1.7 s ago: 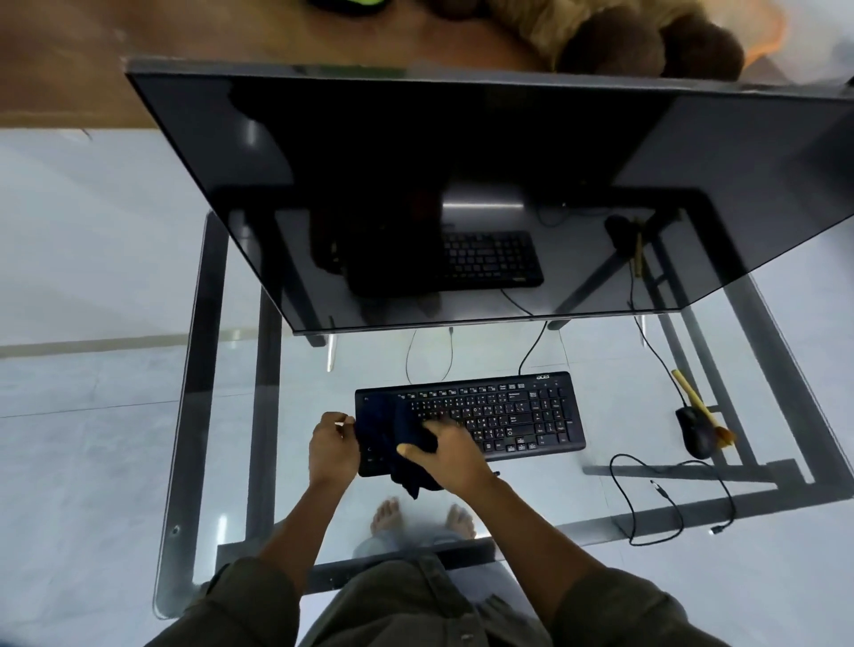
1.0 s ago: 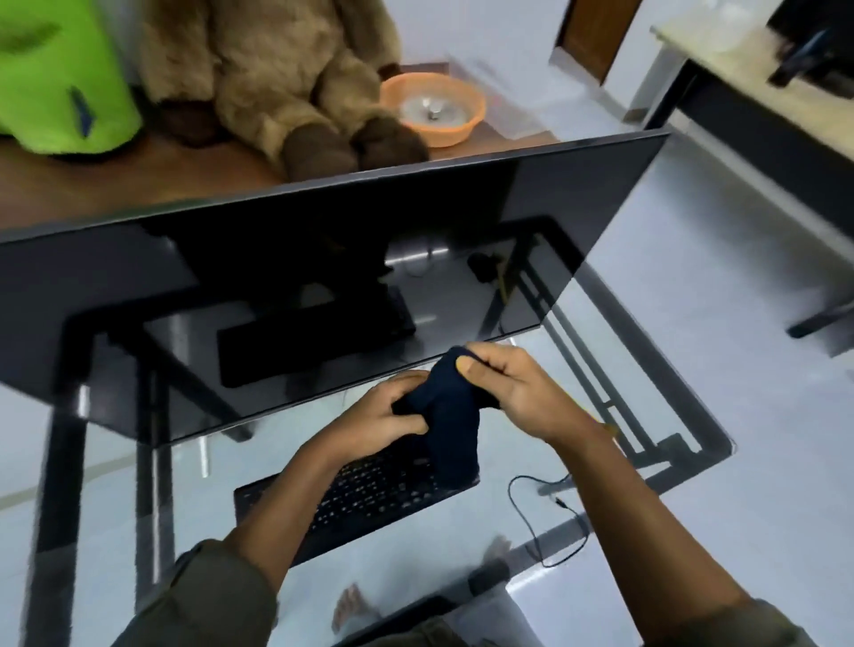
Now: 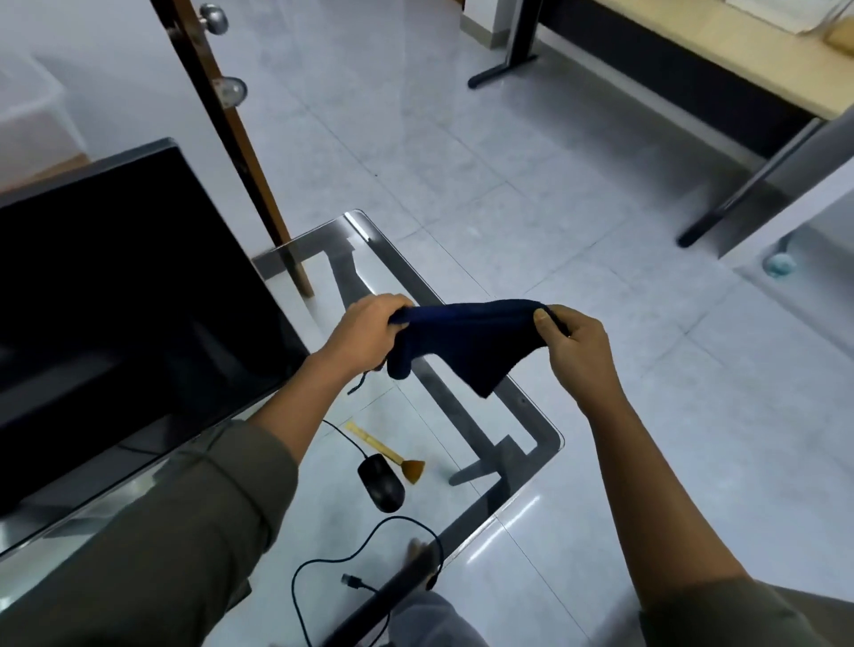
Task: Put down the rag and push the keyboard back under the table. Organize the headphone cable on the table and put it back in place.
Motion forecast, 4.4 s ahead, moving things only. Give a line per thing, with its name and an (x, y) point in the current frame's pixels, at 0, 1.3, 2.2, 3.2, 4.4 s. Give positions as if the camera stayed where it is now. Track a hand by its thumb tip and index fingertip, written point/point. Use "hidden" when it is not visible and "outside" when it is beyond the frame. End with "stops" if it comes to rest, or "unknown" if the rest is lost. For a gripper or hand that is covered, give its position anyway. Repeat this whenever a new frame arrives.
dark blue rag: (470, 336) (422, 400) stops
black cable: (363, 574) (363, 574) (363, 574) (357, 590) outside
left hand: (397, 317)/(413, 312) outside outside (82, 613)/(38, 577) outside
right hand: (543, 311)/(526, 321) (187, 560)/(207, 529) (166, 517)/(155, 501) (268, 629)/(295, 600) outside

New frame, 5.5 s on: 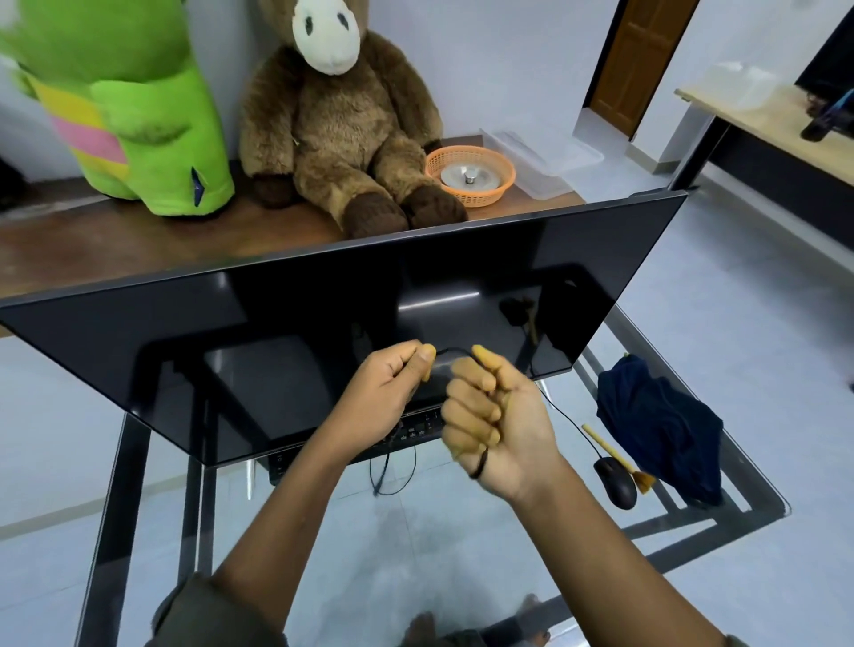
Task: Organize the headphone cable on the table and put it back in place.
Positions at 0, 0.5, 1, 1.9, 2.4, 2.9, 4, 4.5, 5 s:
black cable: (447, 367) (432, 392) (448, 425) (455, 442) (486, 436) (470, 405) (518, 430) (495, 408) (488, 400)
black wired mouse: (615, 482) (615, 482) (615, 482) (615, 482) (615, 482) hidden (616, 473) (559, 434) (527, 397)
left hand: (433, 348)/(420, 387) (421, 372)/(413, 403) (423, 366)/(408, 399) (429, 384)/(446, 383) (430, 371)/(475, 437) (442, 384)/(468, 411) (506, 427)/(515, 436) (488, 409)/(499, 410) (492, 400)/(477, 406)
right hand: (463, 353)/(482, 393) (445, 361)/(460, 398) (439, 377)/(458, 450) (460, 465)/(433, 465) (460, 422)/(427, 412) (484, 392)/(473, 407) (621, 487)/(629, 464) (566, 437)/(564, 416) (534, 401)/(533, 391)

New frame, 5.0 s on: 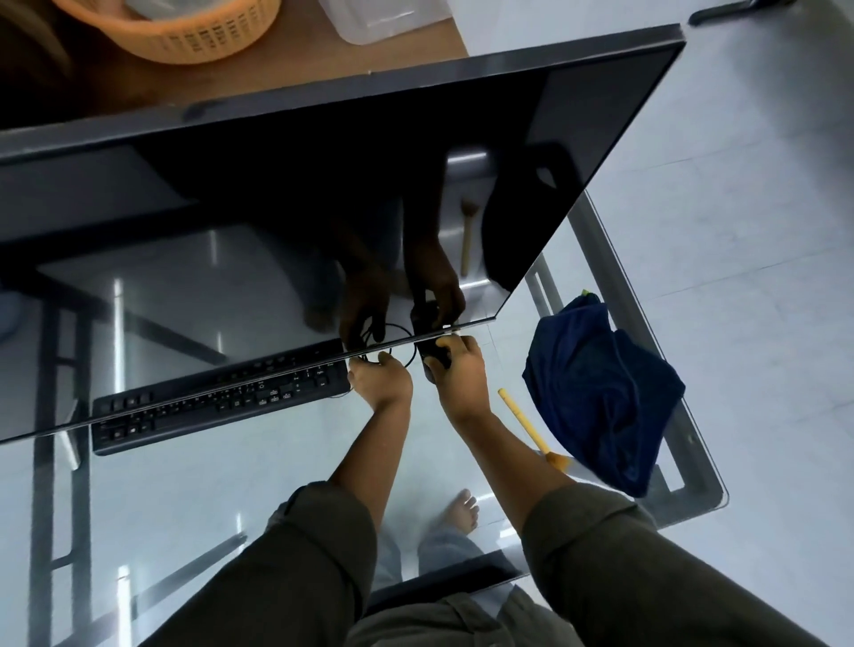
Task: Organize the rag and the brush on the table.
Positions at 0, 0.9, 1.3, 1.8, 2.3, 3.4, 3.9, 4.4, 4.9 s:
dark blue rag: (602, 391) (597, 384) (599, 396) (602, 398) (596, 398) (599, 402) (598, 391) (600, 385) (652, 371)
left hand: (381, 358)/(366, 360) (552, 381)/(533, 367) (549, 388)/(530, 394) (529, 388)/(515, 393) (592, 356)/(582, 335) (576, 331)/(563, 326) (556, 312)/(545, 317) (557, 419)/(557, 391) (598, 322)/(613, 318)
right hand: (436, 362)/(437, 348) (605, 461)/(617, 455) (645, 470)/(661, 479) (704, 492)/(704, 500) (645, 448)/(659, 434) (679, 432)/(677, 404) (709, 391)/(708, 369) (628, 479)/(638, 455) (734, 421)/(730, 407)

